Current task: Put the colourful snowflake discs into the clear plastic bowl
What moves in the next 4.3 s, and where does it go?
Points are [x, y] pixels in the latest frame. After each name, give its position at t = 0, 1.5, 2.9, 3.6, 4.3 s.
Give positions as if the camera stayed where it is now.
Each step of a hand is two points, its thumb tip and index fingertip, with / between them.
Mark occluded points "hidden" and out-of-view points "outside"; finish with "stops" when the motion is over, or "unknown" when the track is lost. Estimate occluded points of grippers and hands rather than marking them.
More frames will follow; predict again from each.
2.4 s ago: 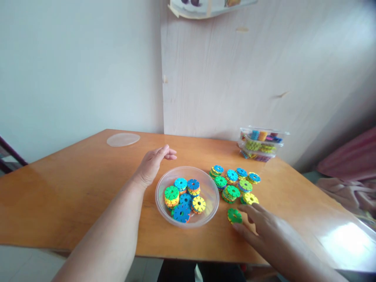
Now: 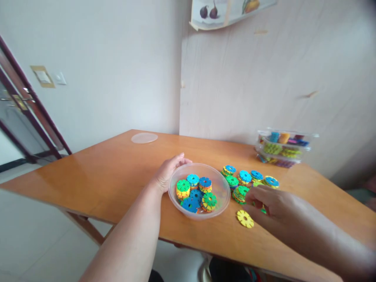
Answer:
clear plastic bowl: [199, 191] [200, 196] [200, 200] stops
yellow snowflake disc: [245, 219] [250, 208] [213, 205] hidden hidden
green snowflake disc: [242, 191] [242, 191] [247, 187] [215, 200] [215, 200]
right hand: [246, 207]/[249, 210] [251, 215]/[246, 207] [246, 193]/[250, 190] [225, 191]/[226, 189] [266, 204]/[270, 201]

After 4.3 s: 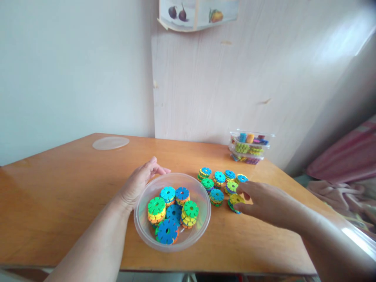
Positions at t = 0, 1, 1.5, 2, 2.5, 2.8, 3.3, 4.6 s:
yellow snowflake disc: [236, 201] [172, 210] stops
yellow snowflake disc: hidden hidden [234, 202] [239, 202] [188, 195] hidden hidden hidden
green snowflake disc: hidden hidden hidden hidden hidden hidden [235, 202] [189, 211]
right hand: [238, 203]/[242, 199] [180, 212]/[174, 202] [233, 195]/[238, 192] [238, 204]/[243, 200] [191, 202]/[191, 193] [190, 197]/[190, 191] [235, 199]/[242, 197] [196, 220]/[192, 212]

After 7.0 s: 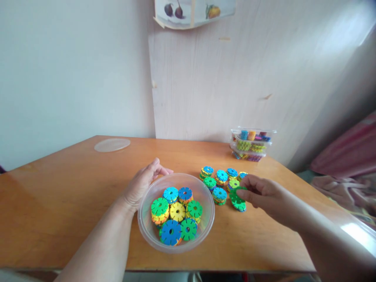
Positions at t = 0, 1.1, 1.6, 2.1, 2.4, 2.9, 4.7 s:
green snowflake disc: [237, 195] [188, 229] [188, 229] [188, 229] hidden hidden hidden
green snowflake disc: hidden [237, 202] [239, 201] [228, 194] [189, 228] [191, 233] [191, 233]
right hand: [236, 192]/[242, 199] [238, 199]/[246, 202] [239, 201]/[248, 205] [224, 196]/[228, 198] [199, 218]/[197, 215] [237, 200]/[241, 201] [244, 174]/[242, 165]

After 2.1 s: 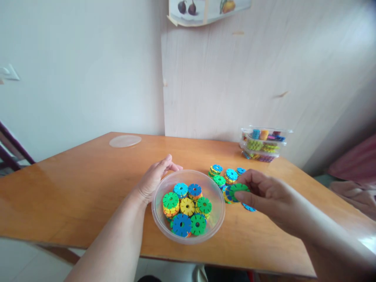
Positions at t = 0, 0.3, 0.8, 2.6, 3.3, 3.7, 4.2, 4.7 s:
clear plastic bowl: [189, 207] [189, 206] [187, 206] hidden [192, 196] [192, 204] [195, 205] [199, 208]
green snowflake disc: [239, 192] [200, 222] [204, 227] stops
blue snowflake disc: [255, 175] [255, 175] [255, 175] [255, 175] [252, 174] [253, 174] [222, 183] [212, 205]
right hand: [236, 194]/[239, 196] [210, 213]/[208, 211] [247, 200]/[252, 201] [255, 174]/[253, 165] [254, 180]/[250, 174] [256, 178]/[255, 178] [230, 192]/[222, 180] [245, 164]/[241, 163]

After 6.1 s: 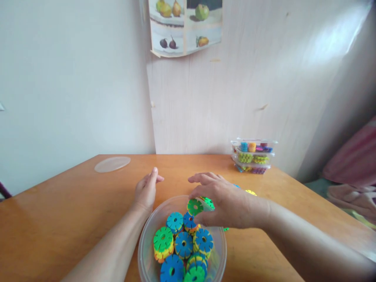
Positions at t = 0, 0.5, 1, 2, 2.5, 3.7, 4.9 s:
green snowflake disc: [195, 207] [191, 219] stops
yellow snowflake disc: [251, 193] [251, 193] [249, 192] [170, 218] stops
blue snowflake disc: [235, 188] [235, 188] [235, 188] [235, 188] [235, 188] [172, 228] [165, 234]
left hand: [157, 168]/[162, 180] [160, 168]/[164, 179] [159, 168]/[164, 179] [161, 169]/[165, 182] [161, 169]/[166, 181] [163, 169]/[167, 183] [165, 170]/[169, 183]
right hand: [197, 226]/[190, 204] [237, 181]/[234, 178] [253, 198]/[254, 198] [180, 217]/[172, 199] [233, 181]/[229, 176] [176, 240]/[165, 225] [177, 248]/[170, 251]

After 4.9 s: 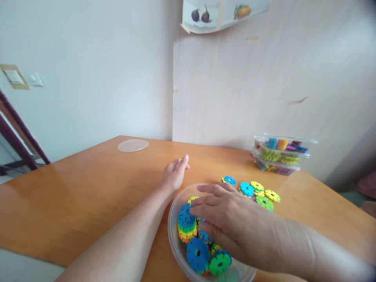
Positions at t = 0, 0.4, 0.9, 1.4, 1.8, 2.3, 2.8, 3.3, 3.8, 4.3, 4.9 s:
blue snowflake disc: [229, 180] [229, 180] [229, 180] [228, 178] [229, 177] [214, 198] [212, 207] stops
yellow snowflake disc: hidden hidden hidden hidden hidden hidden [227, 180] [227, 180] [204, 191] [194, 204] [194, 204]
right hand: [205, 232]/[196, 233] [201, 235]/[191, 237] [237, 179]/[233, 173] [231, 180]/[229, 178] [231, 181]/[227, 174] [221, 205]/[214, 193] [226, 184]/[224, 176] [228, 183]/[225, 177] [208, 201]/[203, 190] [227, 175]/[226, 169] [228, 180]/[222, 172]

